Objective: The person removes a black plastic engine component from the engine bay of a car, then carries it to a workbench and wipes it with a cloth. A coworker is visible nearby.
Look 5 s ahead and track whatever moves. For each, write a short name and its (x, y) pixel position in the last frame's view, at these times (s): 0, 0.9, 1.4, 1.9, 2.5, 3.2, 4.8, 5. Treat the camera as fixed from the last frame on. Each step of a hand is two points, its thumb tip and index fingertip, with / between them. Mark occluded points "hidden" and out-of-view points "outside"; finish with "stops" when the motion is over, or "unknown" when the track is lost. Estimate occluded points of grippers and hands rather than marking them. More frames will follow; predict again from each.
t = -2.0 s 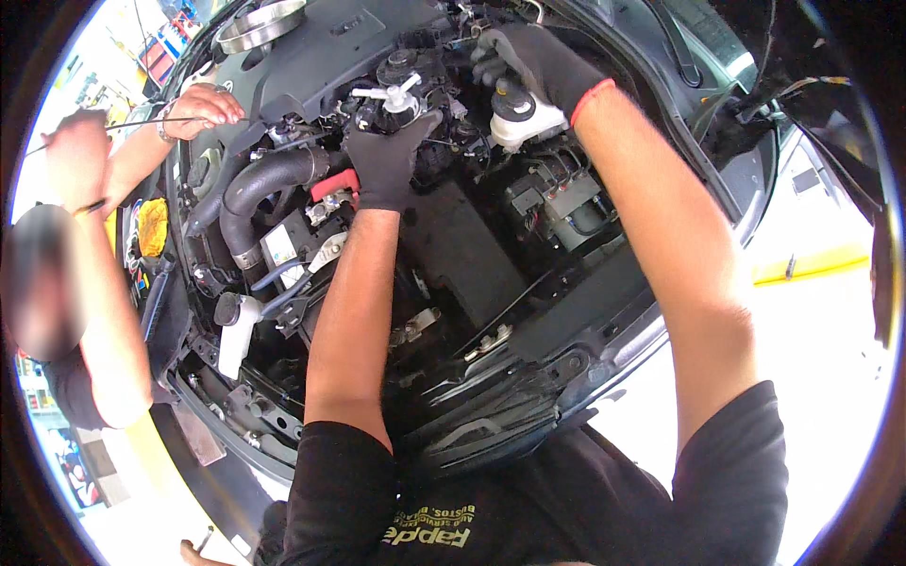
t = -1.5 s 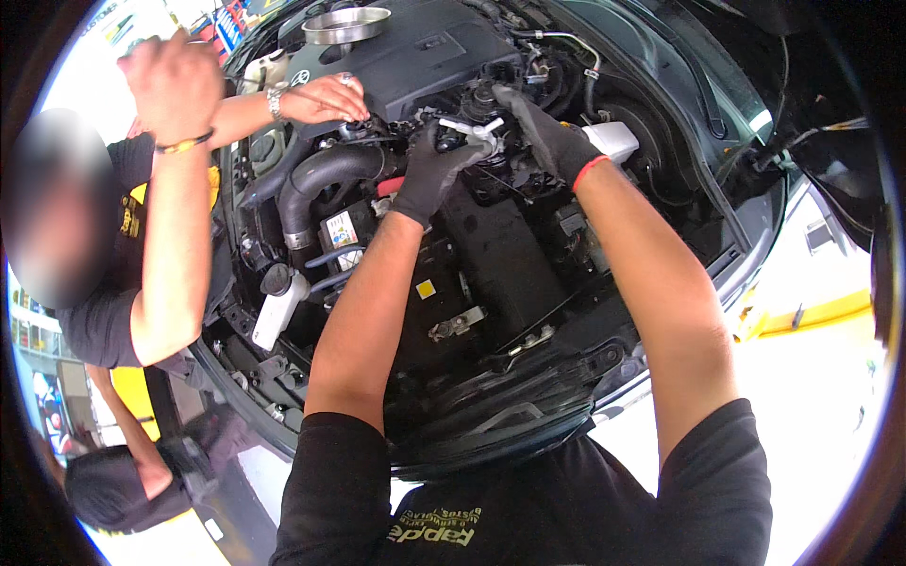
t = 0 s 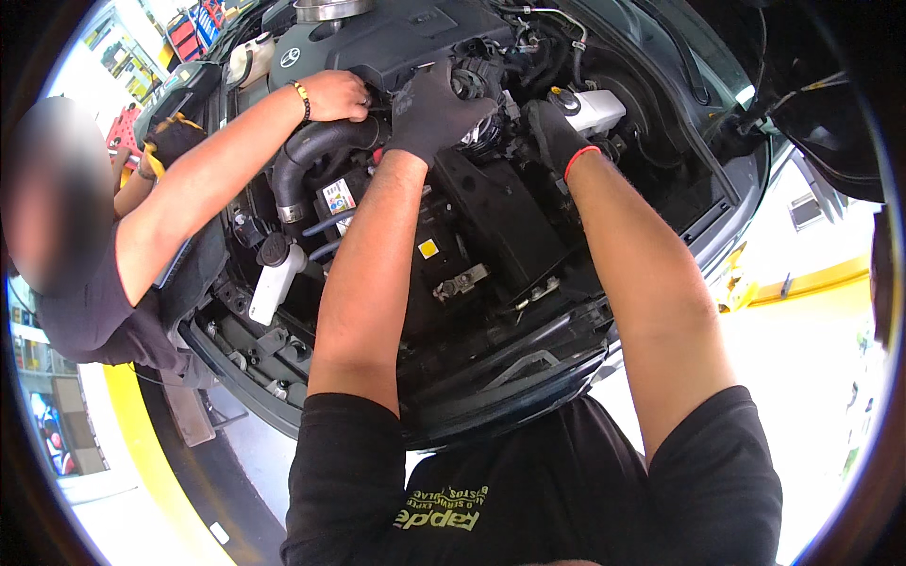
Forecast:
black plastic fuel filter housing: (474, 96) (466, 101) (465, 103) (459, 105) (492, 129) (483, 133) (461, 126) (463, 126)
left hand: (490, 105)/(454, 64) (485, 108)/(442, 69) (486, 117)/(446, 85) (479, 96)/(442, 62) (506, 99)/(505, 88) (515, 102)/(519, 77) (506, 77)/(520, 19) (510, 87)/(521, 24)
right hand: (516, 112)/(509, 117) (512, 114)/(512, 113) (515, 94)/(516, 102) (512, 95)/(511, 102) (517, 73)/(489, 72) (515, 85)/(503, 86) (498, 101)/(488, 92) (501, 105)/(493, 98)

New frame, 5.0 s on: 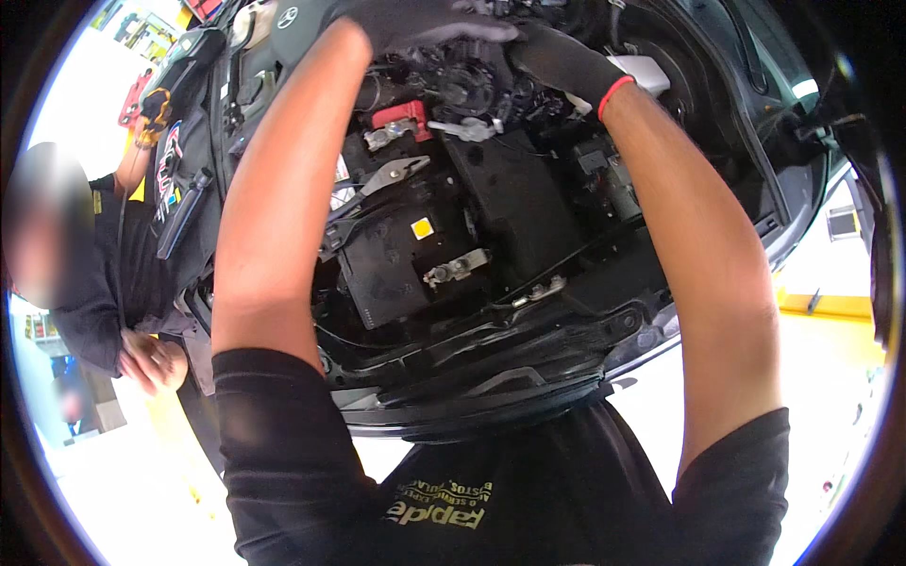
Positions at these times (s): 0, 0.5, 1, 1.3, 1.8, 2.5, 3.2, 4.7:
black plastic fuel filter housing: (467, 82) (483, 59) outside (526, 8) outside outside outside (68, 272)
left hand: (516, 38)/outside (515, 13)/outside outside outside (248, 2)/outside outside outside (71, 268)/(68, 265)
right hand: (517, 57)/(508, 50) (505, 34)/(493, 19) outside outside unknown

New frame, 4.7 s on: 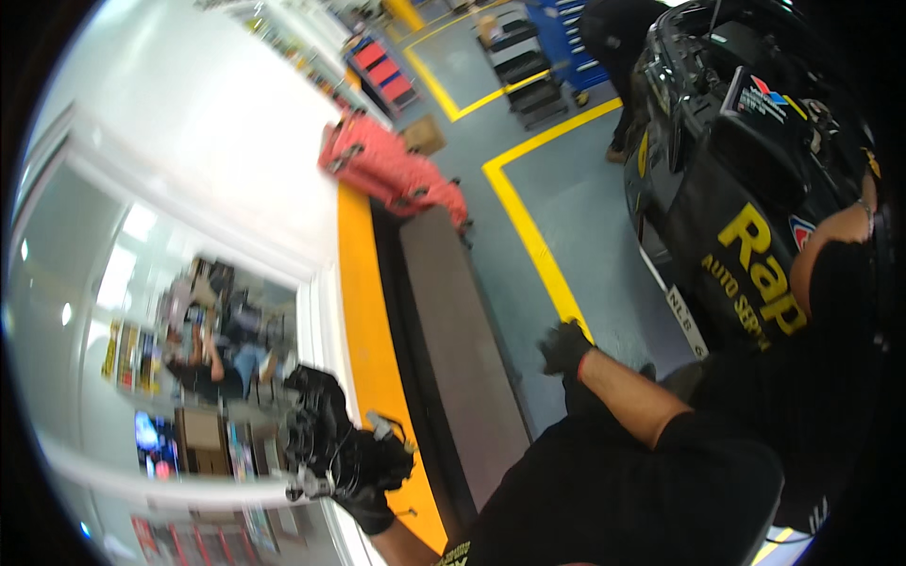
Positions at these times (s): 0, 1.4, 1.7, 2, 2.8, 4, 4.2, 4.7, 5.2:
black plastic fuel filter housing: (343, 441) (403, 34) (407, 27) (433, 3) outside outside outside outside outside
left hand: (356, 437)/(335, 420) (408, 38)/(398, 39) (413, 29)/(405, 29) (431, 6)/(429, 4) outside (472, 15)/(473, 19) outside outside outside
right hand: (537, 368)/(538, 348) (521, 63)/(527, 69) (461, 10)/(465, 14) (446, 3)/(450, 4) outside outside outside outside outside

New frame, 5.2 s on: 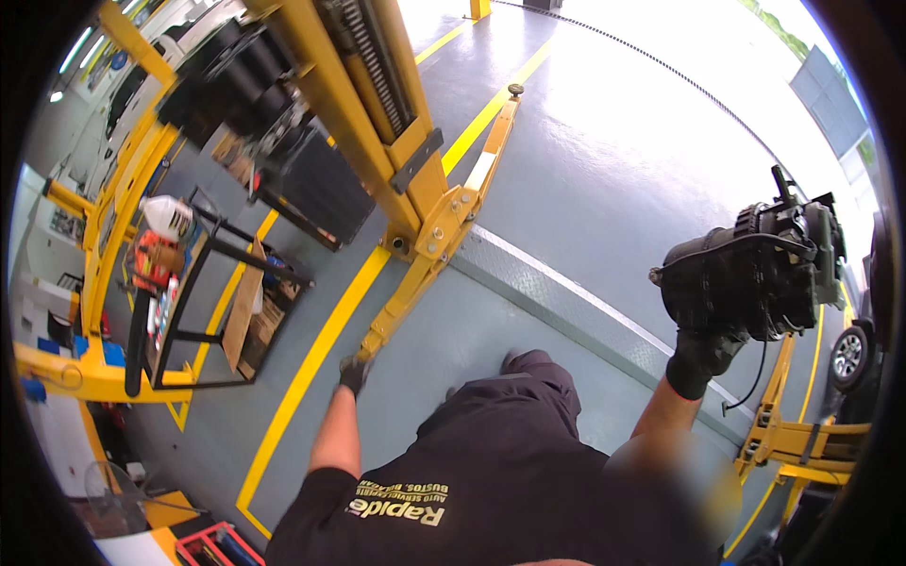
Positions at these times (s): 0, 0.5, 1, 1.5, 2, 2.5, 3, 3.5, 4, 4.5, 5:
black plastic fuel filter housing: (747, 276) (668, 15) outside outside outside outside (287, 15) (276, 28) (279, 46) (303, 44) (296, 43)
dark green rag: hidden (322, 70) (322, 70) (322, 70) (322, 70) (322, 70) (322, 70) (322, 70) (326, 77) (336, 51) (322, 34)
black metal cart with cardboard-lined top: (226, 144) (226, 144) (226, 144) (312, 91) (322, 88) (315, 84) (311, 78) (302, 67) stops
left hand: (365, 373)/(370, 365) (474, 162)/(467, 167) (428, 51)/(416, 58) (373, 58)/(359, 72) (375, 58)/(375, 66) (365, 54)/(366, 61) (378, 43)/(379, 45) (342, 36)/(336, 38) (327, 62)/(323, 70) (322, 44)/(320, 51) (313, 24)/(309, 27)
right hand: (731, 327)/(742, 279) (677, 17)/(661, 3) outside outside outside outside (302, 5)/(288, 17) (290, 15)/(278, 30) (292, 31)/(272, 53) (322, 30)/(299, 45) (296, 38)/(289, 48)

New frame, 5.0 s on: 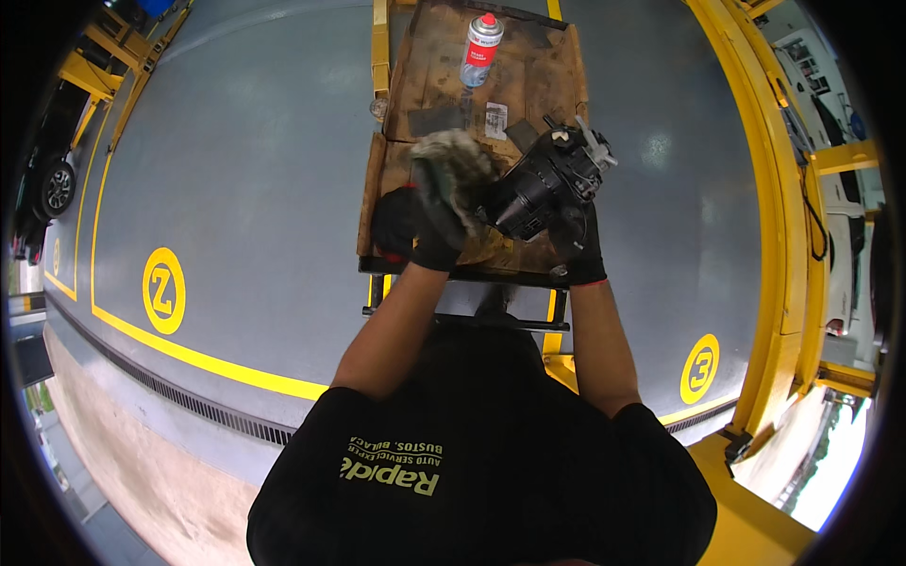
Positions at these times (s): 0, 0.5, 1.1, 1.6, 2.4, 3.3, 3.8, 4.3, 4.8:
black plastic fuel filter housing: (549, 181) (553, 184) (548, 179) (605, 146) (539, 195) (538, 186) (547, 185) (565, 178) (577, 164)
dark green rag: (453, 170) (506, 170) (438, 179) (475, 204) (459, 236) (454, 230) (460, 229) (480, 246) (480, 246)
left hand: (495, 185)/(478, 147) (525, 162)/(524, 136) (457, 180)/(446, 164) (500, 235)/(508, 189) (513, 254)/(511, 246) (524, 253)/(525, 229) (524, 246)/(528, 227) (534, 230)/(546, 218) (534, 199)/(550, 194)
right hand: (562, 197)/(558, 168) (544, 208)/(557, 172) (569, 207)/(561, 167) (641, 195)/(614, 150) (570, 178)/(553, 166) (521, 211)/(548, 179) (537, 200)/(555, 175) (562, 186)/(555, 172) (534, 146)/(533, 136)

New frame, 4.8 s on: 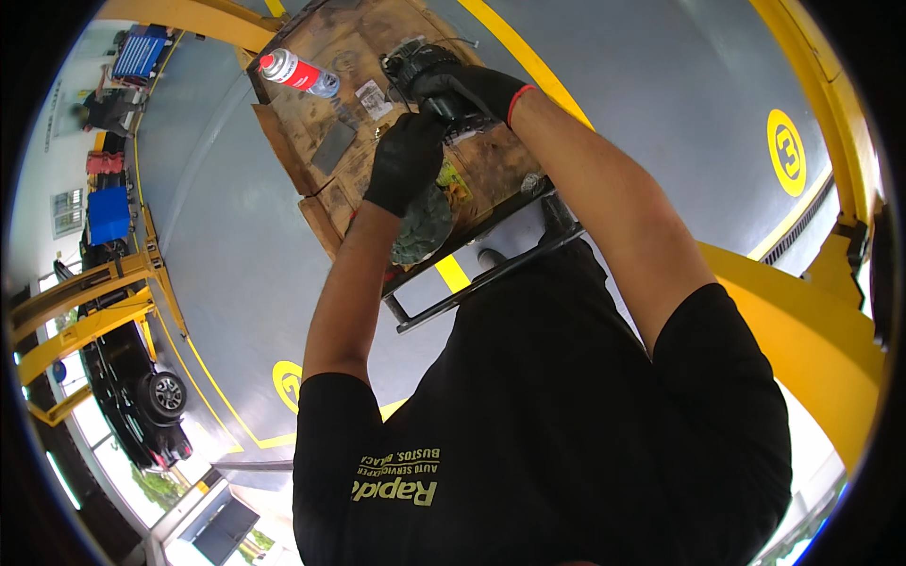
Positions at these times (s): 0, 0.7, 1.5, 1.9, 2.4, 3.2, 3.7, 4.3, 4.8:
black plastic fuel filter housing: (436, 82) (418, 104) (417, 101) (405, 100) (406, 106) (428, 105) (411, 121) (422, 116) (419, 113)
left hand: (428, 153)/(433, 135) (447, 164)/(434, 153) (435, 164)/(424, 153) (433, 150)/(420, 138) (441, 156)/(426, 144) (439, 132)/(408, 84) (434, 134)/(389, 106) (441, 131)/(417, 84) (440, 134)/(424, 87)
right hand: (393, 109)/(387, 100) (410, 112)/(411, 117) (408, 117)/(414, 124) (390, 109)/(387, 113) (396, 127)/(405, 127) (385, 99)/(384, 86) (455, 105)/(453, 119) (449, 112)/(447, 114) (443, 102)/(449, 115)

